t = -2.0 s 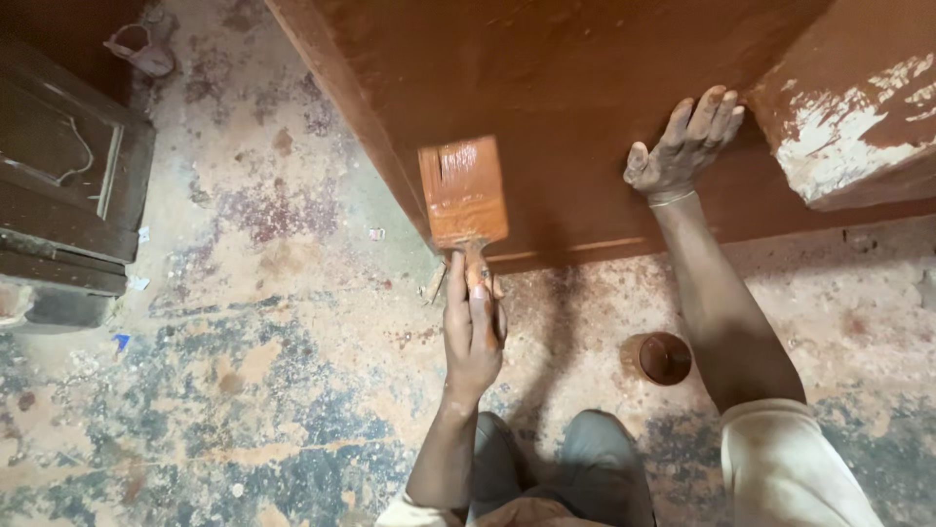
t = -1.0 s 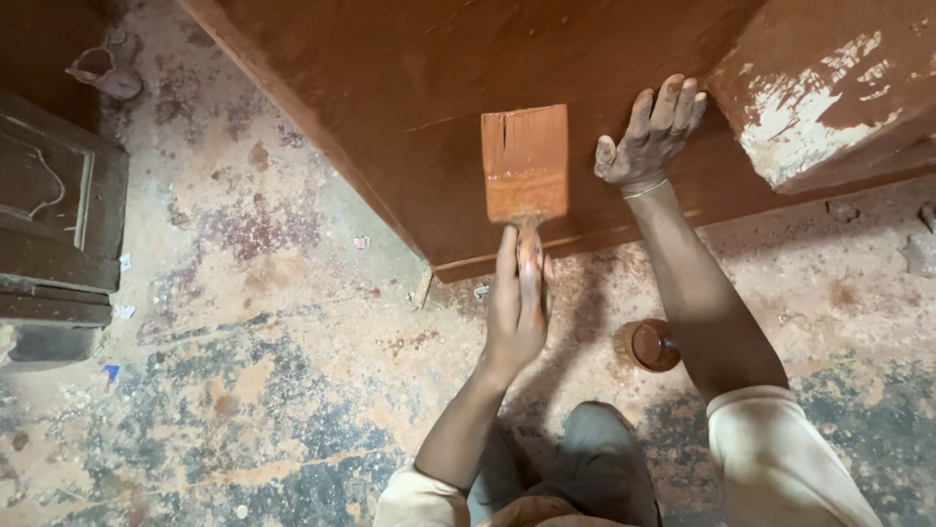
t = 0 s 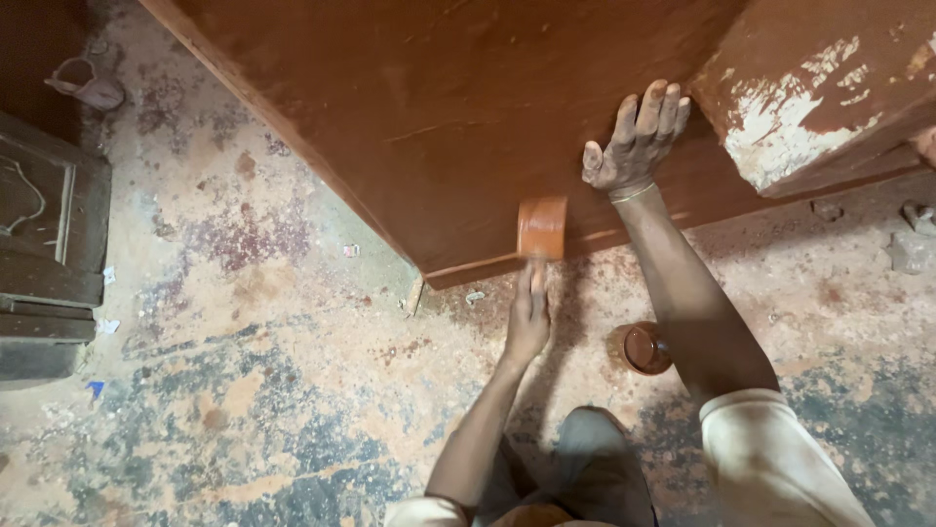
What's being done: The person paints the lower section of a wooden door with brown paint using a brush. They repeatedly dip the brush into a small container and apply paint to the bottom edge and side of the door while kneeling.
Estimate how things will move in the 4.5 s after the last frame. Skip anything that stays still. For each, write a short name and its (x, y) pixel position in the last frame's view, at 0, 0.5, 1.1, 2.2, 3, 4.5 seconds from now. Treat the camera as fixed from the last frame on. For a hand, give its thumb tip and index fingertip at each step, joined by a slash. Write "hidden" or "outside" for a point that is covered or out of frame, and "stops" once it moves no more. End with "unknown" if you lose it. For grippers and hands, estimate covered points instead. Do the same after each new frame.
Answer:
wide flat paintbrush coated in brown paint: (540, 246) (513, 214) (468, 278) (408, 258) (381, 276) (487, 195)
left hand: (542, 280)/(537, 258) (509, 289)/(500, 247) (474, 308)/(470, 284) (412, 316)/(401, 282) (398, 318)/(382, 293) (515, 272)/(484, 225)

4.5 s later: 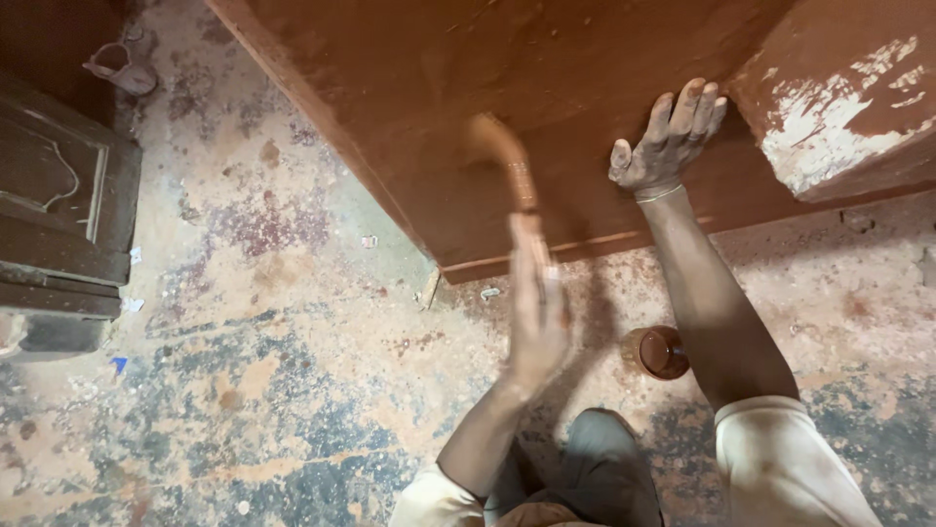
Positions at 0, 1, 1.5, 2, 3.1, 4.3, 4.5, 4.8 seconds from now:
wide flat paintbrush coated in brown paint: (522, 190) (402, 204) (465, 294) (404, 213) (446, 219) (362, 179) (424, 251) (464, 299)
left hand: (546, 269)/(516, 220) (456, 275)/(398, 238) (475, 336)/(464, 292) (436, 303)/(401, 264) (480, 299)/(450, 254) (391, 273)/(360, 230) (440, 295)/(417, 266) (481, 342)/(463, 314)

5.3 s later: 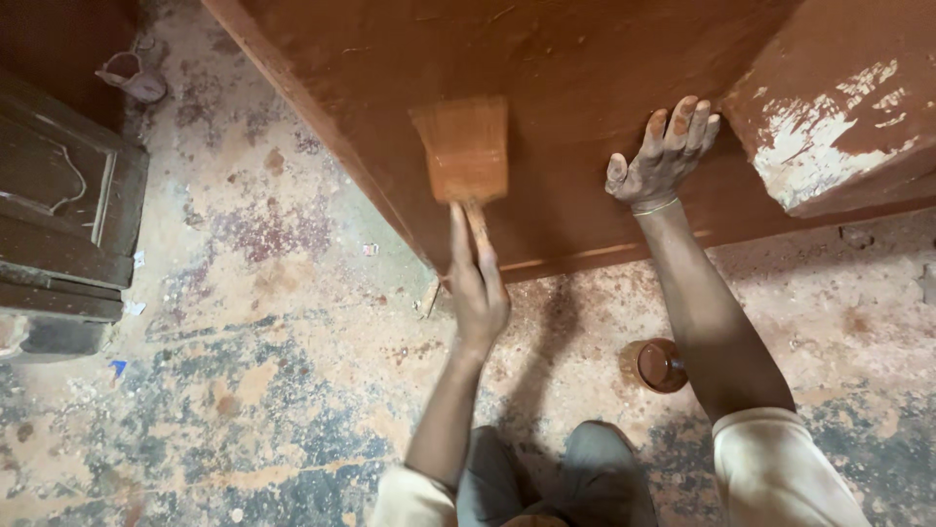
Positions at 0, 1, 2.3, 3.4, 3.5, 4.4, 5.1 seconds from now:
wide flat paintbrush coated in brown paint: (469, 181) (535, 244) (568, 249) (506, 282) (449, 308) (421, 309) (506, 255)
left hand: (480, 240)/(462, 200) (543, 288)/(527, 257) (536, 304)/(541, 270) (511, 326)/(497, 297) (469, 342)/(449, 323) (449, 343)/(426, 326) (528, 314)/(504, 290)

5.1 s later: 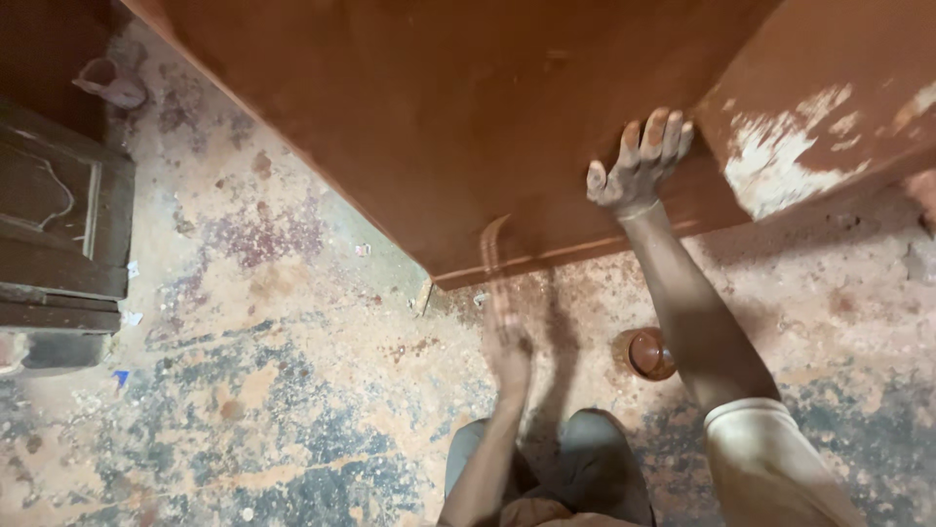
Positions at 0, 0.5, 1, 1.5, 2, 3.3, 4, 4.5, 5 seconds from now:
wide flat paintbrush coated in brown paint: (490, 261) (486, 245) (666, 219) (449, 214) (689, 107) outside (698, 198) hidden (646, 195)
left hand: (514, 317)/(490, 294) (525, 312)/(490, 277) (644, 331)/(617, 274) (295, 163)/(262, 101) (303, 149)/(289, 68) (215, 152)/(238, 46) (260, 151)/(273, 60) (280, 160)/(277, 81) (283, 165)/(277, 89)
right hand: (596, 162)/(630, 121) (644, 216)/(666, 173) (656, 288)/(647, 250) (498, 311)/(486, 241) (665, 196)/(662, 164) outside (700, 257)/(702, 222) unknown

